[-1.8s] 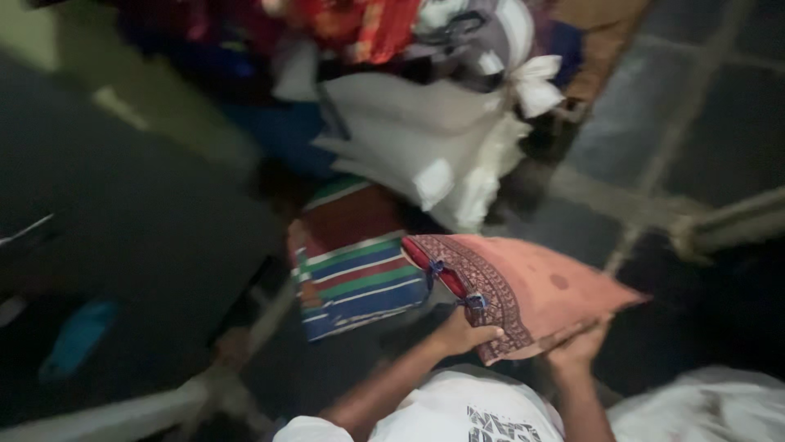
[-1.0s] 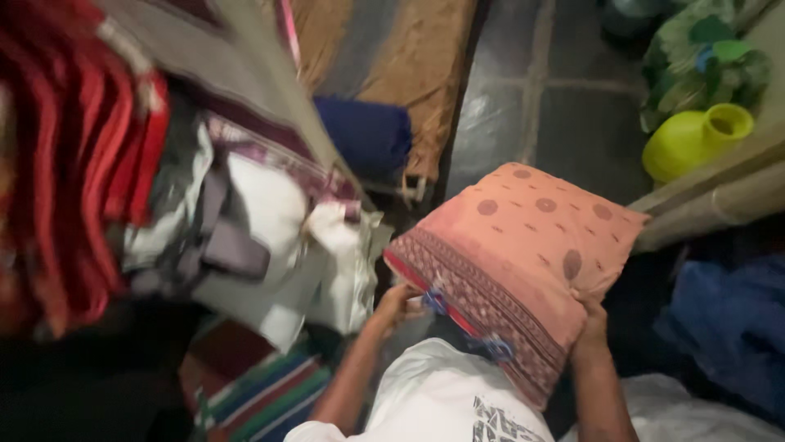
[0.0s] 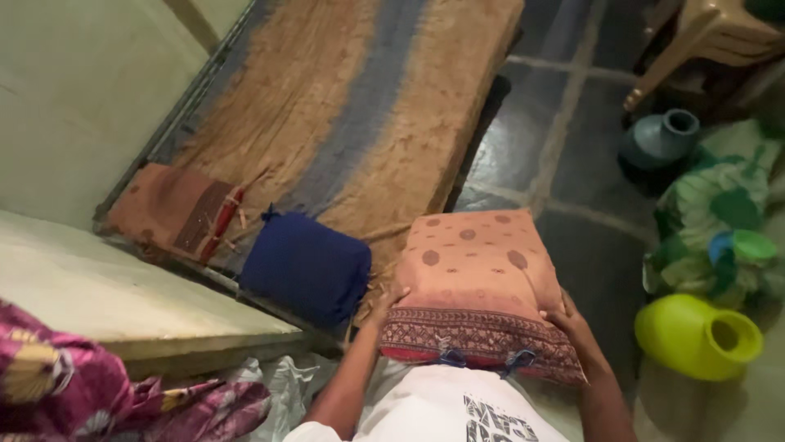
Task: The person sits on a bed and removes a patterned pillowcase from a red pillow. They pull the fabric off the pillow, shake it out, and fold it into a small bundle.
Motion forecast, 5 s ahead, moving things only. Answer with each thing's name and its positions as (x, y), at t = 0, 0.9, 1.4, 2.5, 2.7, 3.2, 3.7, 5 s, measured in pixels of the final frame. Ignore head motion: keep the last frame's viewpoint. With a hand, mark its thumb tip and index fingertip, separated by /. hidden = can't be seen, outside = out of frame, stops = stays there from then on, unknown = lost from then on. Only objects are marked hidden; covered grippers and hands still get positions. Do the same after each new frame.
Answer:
peach patterned pillowcase: (476, 282) (440, 54) (388, 1) (370, 1) (369, 1) (374, 4) (381, 23) (379, 11)
red pillow: (472, 360) (446, 94) hidden hidden (420, 51) outside hidden hidden
left hand: (412, 294)/(414, 286) (386, 66)/(380, 60) (403, 78)/(396, 92) (387, 63)/(352, 69) (386, 64)/(352, 72) (387, 73)/(380, 90) (376, 81)/(366, 92) (281, 126)/(270, 120)
right hand: (545, 312)/(548, 282) (494, 37)/(500, 19) (449, 54)/(448, 59) (408, 63)/(415, 49) (409, 62)/(414, 46) (406, 52)/(414, 34) (404, 56)/(405, 55) (396, 58)/(395, 60)

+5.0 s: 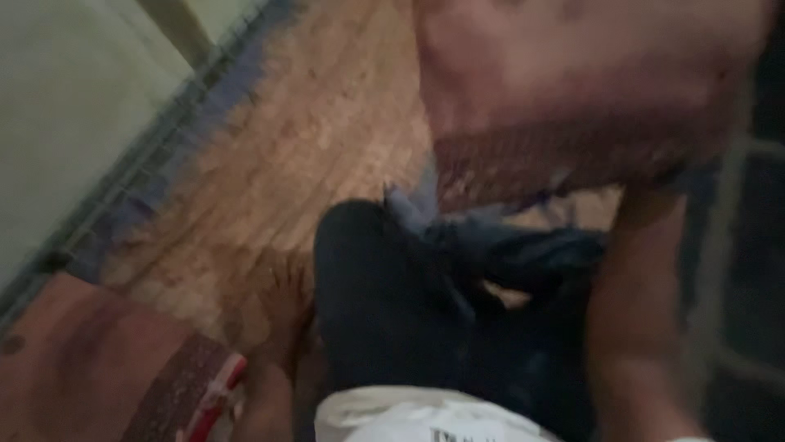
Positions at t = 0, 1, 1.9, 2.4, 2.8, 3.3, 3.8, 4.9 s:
peach patterned pillowcase: (577, 92) (532, 32) (547, 11) (535, 6) (529, 20) outside (543, 22) (522, 30)
red pillow: hidden hidden (521, 120) (513, 123) (511, 134) (545, 112) (516, 123) (535, 107)
left hand: (316, 286)/(294, 266) (482, 137)/(482, 100) (522, 89)/(516, 84) (505, 101)/(495, 109) (516, 107)/(506, 108) (515, 103)/(517, 94) (500, 87)/(501, 83) (479, 55)/(491, 58)
right hand: (564, 165)/(557, 161) (595, 60)/(579, 52) (566, 90)/(601, 38) (566, 79)/(576, 75) (532, 110)/(537, 113) (639, 161)/(622, 179) (541, 124)/(548, 111) (496, 148)/(491, 124)

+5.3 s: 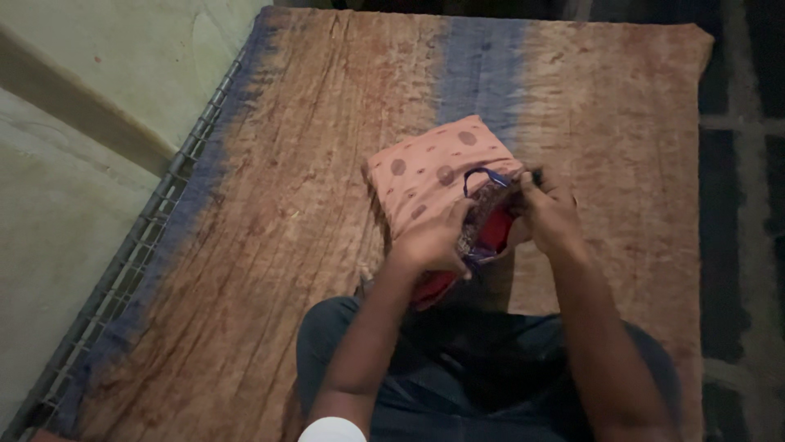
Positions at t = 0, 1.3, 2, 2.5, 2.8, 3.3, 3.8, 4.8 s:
peach patterned pillowcase: (435, 174) (448, 161) (450, 159) (456, 158) (460, 158) (479, 223) (466, 225) (466, 202)
red pillow: (491, 231) (548, 171) (550, 175) (539, 195) (510, 232) hidden hidden hidden
left hand: (467, 276)/(471, 201) (476, 200)/(476, 190) (477, 200)/(473, 191) (470, 197)/(471, 187) (445, 183)/(448, 172) (406, 162)/(415, 172) (408, 213)/(389, 213) (437, 184)/(429, 180)
right hand: (526, 174)/(516, 174) (503, 221)/(504, 210) (509, 228)/(517, 229) (526, 270)/(534, 279) (644, 361)/(603, 373) (523, 216)/(525, 177) (536, 207)/(539, 217) (497, 228)/(494, 196)

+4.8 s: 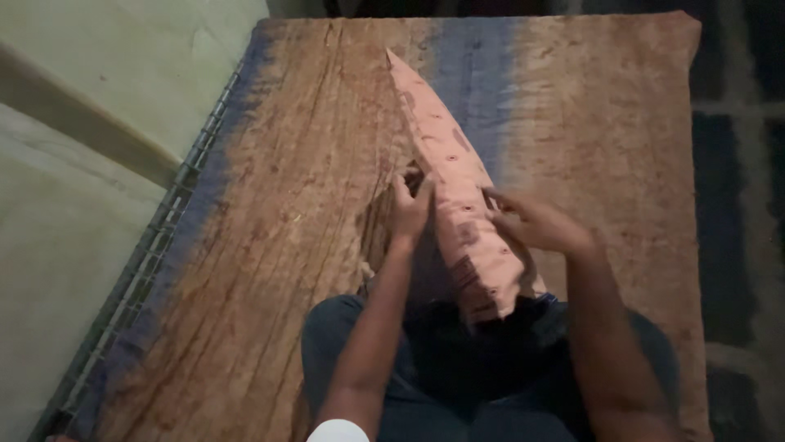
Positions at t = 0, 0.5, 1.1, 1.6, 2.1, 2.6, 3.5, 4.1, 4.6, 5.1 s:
peach patterned pillowcase: (460, 196) (466, 186) (456, 180) (474, 145) (475, 132) (466, 134) (436, 140) (418, 164) (410, 160) (518, 149)
red pillow: hidden hidden hidden (519, 289) (515, 259) (504, 260) (482, 262) (422, 225) (427, 219) (483, 208)
left hand: (431, 180)/(423, 177) (453, 189)/(442, 197) (437, 179)/(432, 183) (509, 294)/(508, 187) (475, 214)/(486, 192) (471, 209)/(474, 192) (471, 222)/(459, 185) (349, 180)/(353, 179) (342, 179)/(348, 176) (361, 185)/(364, 178)
right hand: (490, 219)/(486, 188) (513, 315)/(504, 234) (506, 271)/(491, 251) (523, 216)/(510, 186) (520, 253)/(505, 178) (522, 234)/(514, 224) (483, 201)/(488, 195) (498, 235)/(502, 203) (507, 209)/(511, 210) (651, 197)/(643, 177)

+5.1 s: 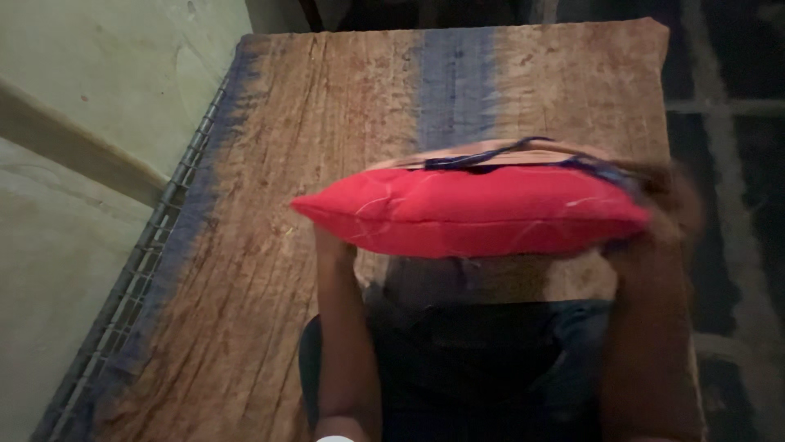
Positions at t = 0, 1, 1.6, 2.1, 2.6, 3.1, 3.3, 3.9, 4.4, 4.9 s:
peach patterned pillowcase: (503, 152) (560, 238) (541, 232) (504, 232) (426, 206) (427, 207) (427, 202) (516, 206) (471, 183) (474, 182)
red pillow: (472, 211) (526, 157) (497, 152) (412, 178) (281, 190) (275, 199) (278, 199) (313, 205) (358, 176) (359, 182)
left hand: (350, 195)/(353, 188) (486, 220)/(479, 195) (466, 210)/(459, 202) (468, 224)/(402, 159) (293, 185)/(283, 187) (284, 195)/(276, 191) (288, 191)/(281, 189) (283, 183)/(288, 186) (355, 199)/(348, 204) (351, 209)/(337, 239)
right hand: (631, 193)/(622, 175) (679, 180)/(676, 169) (638, 165)/(633, 149) (530, 216)/(522, 195) (558, 198)/(556, 182) (575, 168)/(554, 161) (571, 173)/(553, 169) (705, 170)/(706, 163) (573, 187)/(565, 197) (534, 203)/(526, 207)

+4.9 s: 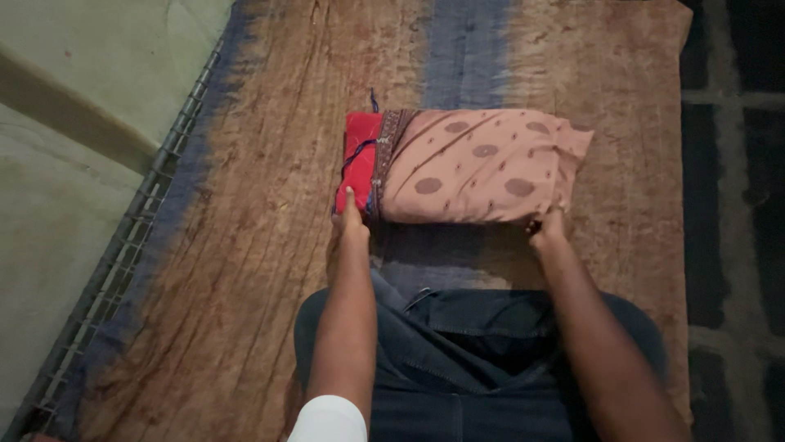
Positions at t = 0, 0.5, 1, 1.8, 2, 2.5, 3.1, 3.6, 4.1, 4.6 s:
peach patterned pillowcase: (478, 166) (518, 181) (496, 211) (501, 162) (472, 207) (479, 211) (482, 183) (475, 176) (506, 193) (503, 188)
red pillow: (359, 160) (348, 176) (355, 185) (333, 132) (343, 191) (348, 194) (350, 172) (343, 172) (361, 185) (355, 177)
left hand: (350, 187)/(334, 217) (302, 176)/(311, 172) (335, 193)/(316, 214) (305, 179)/(313, 154) (342, 178)/(351, 179) (325, 212)/(316, 230) (315, 195)/(305, 210) (330, 192)/(336, 208) (320, 192)/(342, 181) (370, 199)/(364, 203)
right hand: (538, 191)/(529, 194) (672, 183)/(672, 186) (559, 182)/(566, 177) (587, 169)/(598, 156) (563, 176)/(573, 149) (507, 268)/(511, 259) (547, 195)/(531, 203) (563, 193)/(557, 189) (547, 189)/(532, 185) (507, 203)/(499, 209)

